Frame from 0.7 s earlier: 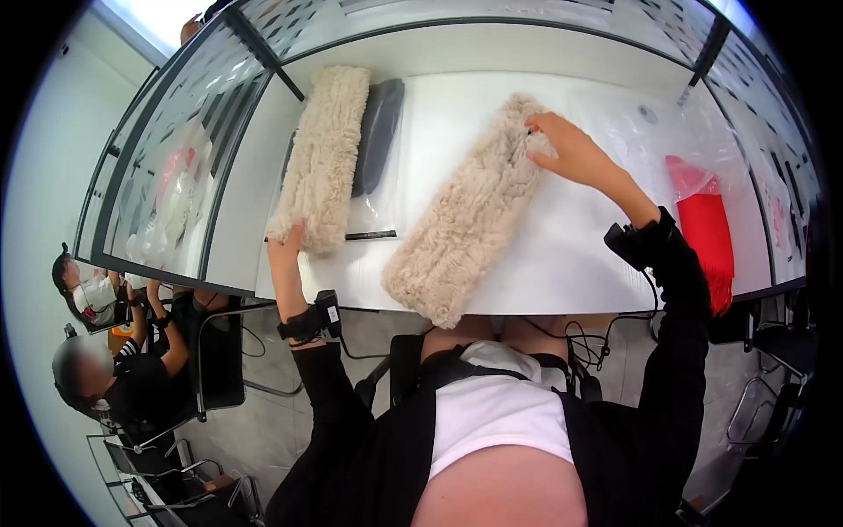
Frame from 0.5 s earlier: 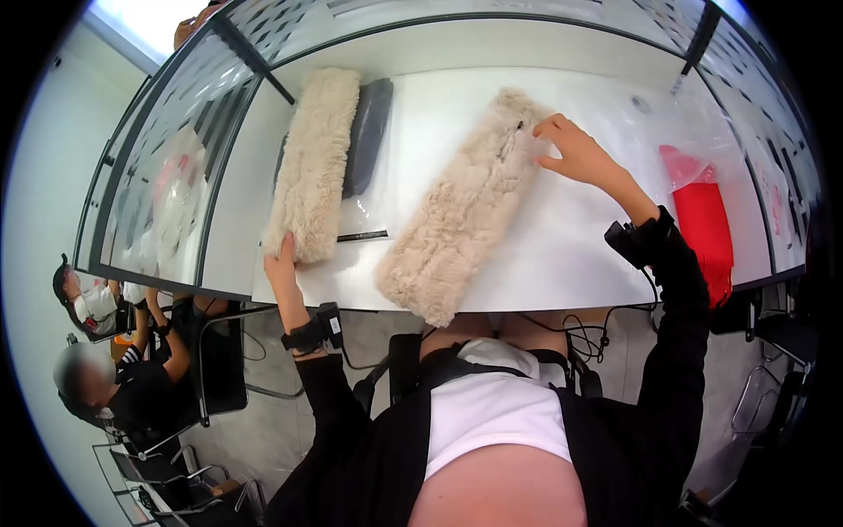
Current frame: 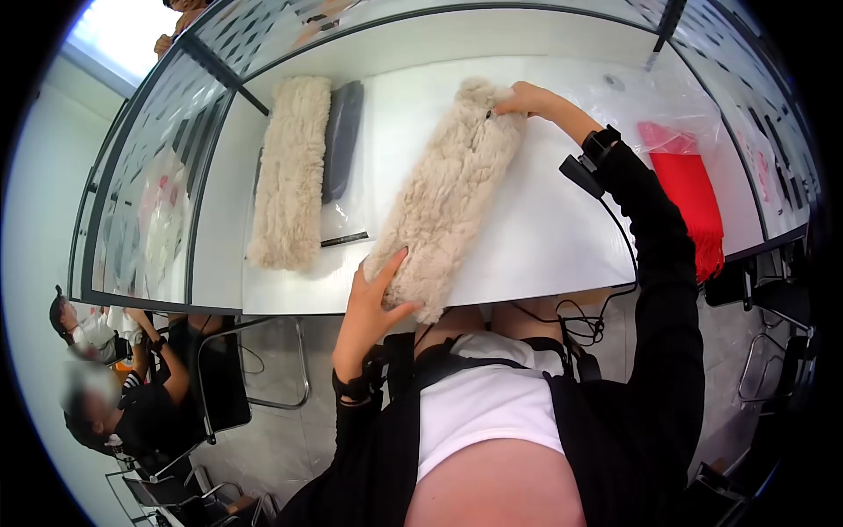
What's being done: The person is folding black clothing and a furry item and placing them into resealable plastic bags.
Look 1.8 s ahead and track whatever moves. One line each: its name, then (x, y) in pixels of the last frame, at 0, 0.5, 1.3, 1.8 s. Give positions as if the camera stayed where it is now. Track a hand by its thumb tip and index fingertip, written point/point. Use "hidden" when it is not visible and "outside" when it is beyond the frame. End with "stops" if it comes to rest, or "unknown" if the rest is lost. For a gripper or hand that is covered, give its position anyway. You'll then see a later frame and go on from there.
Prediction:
beige furry scarf: (448, 200) (412, 203) (429, 208) (437, 218)
left hand: (413, 300)/(402, 252) (412, 280)/(391, 254) (408, 241)/(395, 228) (426, 257)/(413, 229)
right hand: (493, 108)/(501, 96) (433, 227)/(420, 213) (467, 282)/(440, 262) (579, 102)/(578, 89)

